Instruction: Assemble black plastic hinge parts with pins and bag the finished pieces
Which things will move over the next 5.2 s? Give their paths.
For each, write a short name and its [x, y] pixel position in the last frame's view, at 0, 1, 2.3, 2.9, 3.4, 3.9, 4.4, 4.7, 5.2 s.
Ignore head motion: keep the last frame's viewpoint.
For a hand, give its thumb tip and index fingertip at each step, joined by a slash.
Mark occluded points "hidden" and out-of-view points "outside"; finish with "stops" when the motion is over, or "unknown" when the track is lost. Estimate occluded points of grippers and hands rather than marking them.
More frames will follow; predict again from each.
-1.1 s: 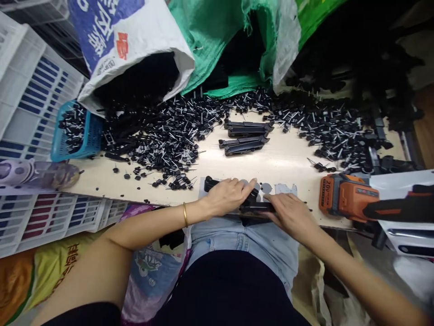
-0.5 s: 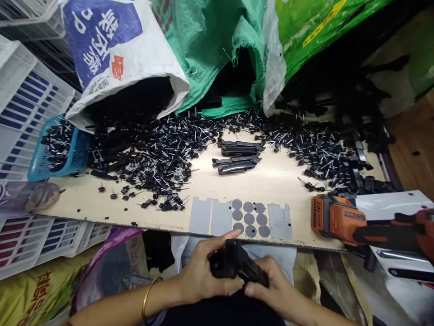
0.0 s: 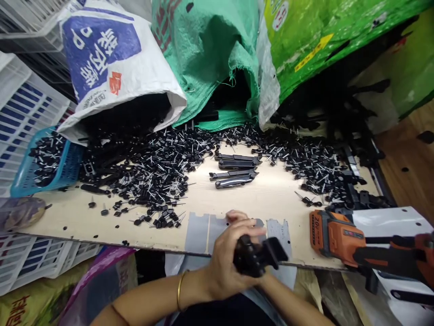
black folding hinge assembly: [256, 254] [229, 178] stops
black plastic channel bar: hidden [239, 121] [242, 216] [241, 217] [241, 216] [241, 218] [242, 228] [242, 227] [241, 219]
left hand: [263, 264]/[256, 229] [187, 154]/[194, 146] [230, 217]/[229, 206] [232, 215]/[232, 205] [232, 209]/[233, 202] [233, 209]/[236, 200] [228, 211]/[232, 206] [228, 210]/[233, 203] [223, 209]/[225, 197]
right hand: [251, 214]/[239, 209] [244, 130]/[250, 127] [242, 221]/[241, 206] [240, 221]/[237, 205] [240, 223]/[235, 205] [241, 223]/[236, 204] [263, 186]/[259, 181] [294, 114]/[301, 116] [285, 196]/[287, 182]

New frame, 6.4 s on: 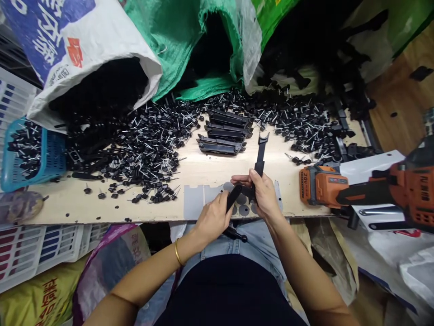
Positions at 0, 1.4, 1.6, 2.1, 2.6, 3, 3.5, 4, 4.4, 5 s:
black plastic channel bar: [233, 197] [234, 180] [227, 180] [227, 180] [227, 180] [227, 181] [228, 180] [227, 179] [221, 179] [216, 179]
short black ball-ended arm: [236, 235] [212, 202] [210, 195] [210, 195] [210, 195] [210, 194] [211, 195] [210, 192] [210, 187] [204, 194]
black forked hinge arm: [260, 160] [262, 173] [262, 173] [262, 173] [262, 173] [266, 175] [268, 175] [268, 176] [263, 179] [263, 179]
black-headed metal pin: hidden hidden [284, 115] [253, 173] [247, 177] [247, 179] [247, 178] hidden hidden hidden
black-headed metal pin: hidden hidden hidden hidden [193, 173] [203, 174] [209, 178] hidden hidden hidden
left hand: [230, 205]/[232, 192] [231, 183]/[236, 171] [186, 157]/[190, 150] [176, 152]/[179, 151] [197, 175]/[196, 168] [205, 175]/[204, 171] [211, 182]/[210, 179] [211, 193]/[202, 168] [212, 194]/[203, 176] [209, 187]/[202, 170]
right hand: [250, 168]/[247, 180] [276, 126]/[274, 122] [283, 113]/[283, 111] [256, 173]/[254, 170] [250, 178]/[247, 175] [251, 186]/[244, 180] [248, 193]/[248, 177] [236, 193]/[233, 172] [223, 183]/[206, 172] [225, 188]/[210, 178]

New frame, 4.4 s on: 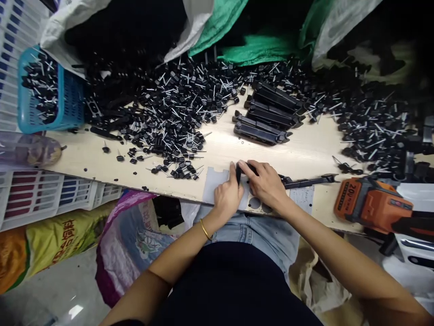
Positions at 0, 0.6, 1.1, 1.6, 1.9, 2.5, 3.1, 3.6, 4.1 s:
black plastic channel bar: [251, 170] [249, 170] [272, 196] [265, 199] [262, 206] [259, 209] [257, 208] [258, 197] [249, 181]
short black ball-ended arm: [238, 177] [233, 184] [271, 240] [268, 241] [274, 246] [282, 255] [285, 253] [279, 238] hidden
black forked hinge arm: [305, 182] [305, 182] [322, 165] [318, 167] [317, 164] [306, 162] [299, 160] [308, 157] [280, 173]
left hand: [238, 184]/[230, 163] [240, 178]/[234, 156] [267, 202]/[268, 194] [275, 211]/[268, 203] [283, 189]/[279, 204] [276, 191]/[275, 212] [278, 184]/[278, 192] [281, 192]/[276, 177] [251, 190]/[266, 165]
right hand: [254, 175]/[239, 160] [258, 183]/[248, 169] [317, 174]/[303, 178] [306, 172]/[291, 183] [303, 178]/[287, 184] [294, 171]/[280, 184] [287, 168]/[279, 183] [301, 161]/[291, 173] [290, 188]/[295, 178]

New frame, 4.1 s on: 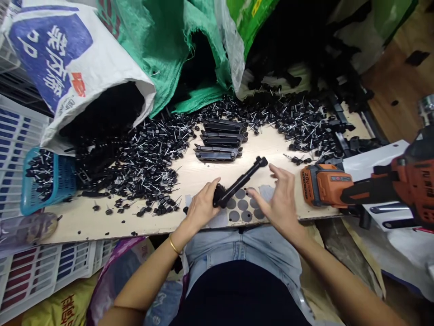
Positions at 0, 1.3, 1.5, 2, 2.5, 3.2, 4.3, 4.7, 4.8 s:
black plastic channel bar: [221, 195] [238, 204] [228, 177] [230, 160] [221, 157] stops
black forked hinge arm: [243, 179] [241, 194] [236, 173] [234, 153] [224, 154] stops
black plastic channel bar: hidden hidden hidden hidden [204, 79] [241, 188] [236, 188] stops
short black ball-ended arm: hidden hidden hidden hidden hidden [116, 131] [224, 183] stops
left hand: [221, 202]/[224, 177] [241, 203]/[237, 178] [240, 185]/[242, 164] [242, 160]/[240, 134] [184, 137]/[189, 132] [129, 131]/[124, 130] [225, 186]/[224, 179] stops
right hand: [242, 190]/[246, 180] [243, 149]/[231, 146] [229, 127]/[228, 118] [204, 97]/[203, 95] [211, 85]/[215, 78] [254, 189]/[251, 184] [234, 193]/[231, 180] stops

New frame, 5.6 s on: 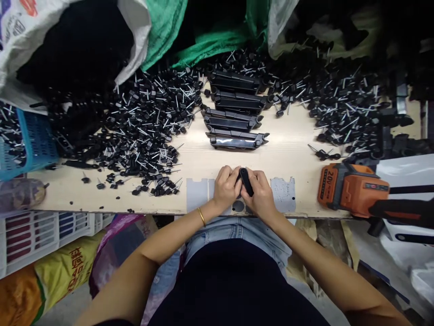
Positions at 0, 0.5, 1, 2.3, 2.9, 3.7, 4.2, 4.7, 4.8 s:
black plastic channel bar: [246, 182] [254, 182] [253, 178] [246, 195] [244, 201] [248, 218] [252, 212] [240, 173] [244, 174]
short black ball-ended arm: [238, 178] [238, 167] [234, 165] [256, 240] [248, 247] [256, 248] [261, 248] [228, 199] [227, 201]
black forked hinge arm: hidden hidden hidden [287, 164] [268, 169] [283, 180] [297, 180] [274, 174] [281, 174]
left hand: [240, 175]/[242, 167] [237, 171]/[241, 156] [233, 170]/[240, 152] [248, 196]/[249, 192] [243, 205]/[246, 193] [243, 228]/[253, 214] [245, 222]/[252, 207] [234, 181]/[243, 165] [238, 182]/[245, 166]
right hand: [244, 185]/[242, 168] [348, 31]/[361, 19] unknown

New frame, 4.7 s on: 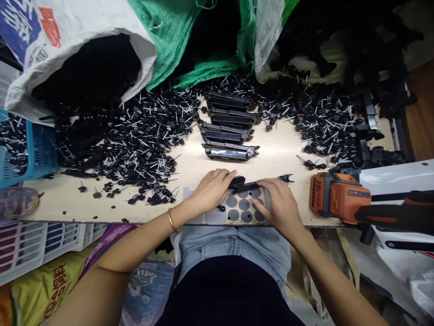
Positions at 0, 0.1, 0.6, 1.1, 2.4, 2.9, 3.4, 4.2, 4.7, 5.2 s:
short black ball-ended arm: [221, 206] [221, 208] [215, 205] [209, 193] stops
black forked hinge arm: [264, 183] [271, 183] [268, 188] [274, 187] stops
black-headed metal pin: hidden hidden hidden [286, 119] [284, 206] [247, 221] [241, 220] [240, 218] [240, 219] [267, 195]
black-headed metal pin: hidden hidden hidden hidden [215, 186] [231, 200] [224, 206] [223, 208] [222, 209] [205, 190]
left hand: [228, 190]/[236, 175] [232, 191]/[238, 176] [234, 186]/[240, 179] [188, 147]/[194, 141] [213, 178]/[215, 176] [234, 196]/[238, 196] [245, 210]/[246, 205] [242, 213]/[243, 208] [242, 214]/[243, 209] [210, 191]/[216, 177]
right hand: [254, 197]/[256, 188] [246, 193]/[244, 178] [254, 183]/[248, 174] [282, 124]/[279, 119] [285, 204]/[283, 204] [258, 218]/[250, 221] [256, 221]/[245, 228] [254, 222]/[239, 228] [254, 222]/[239, 229] [267, 201]/[261, 194]

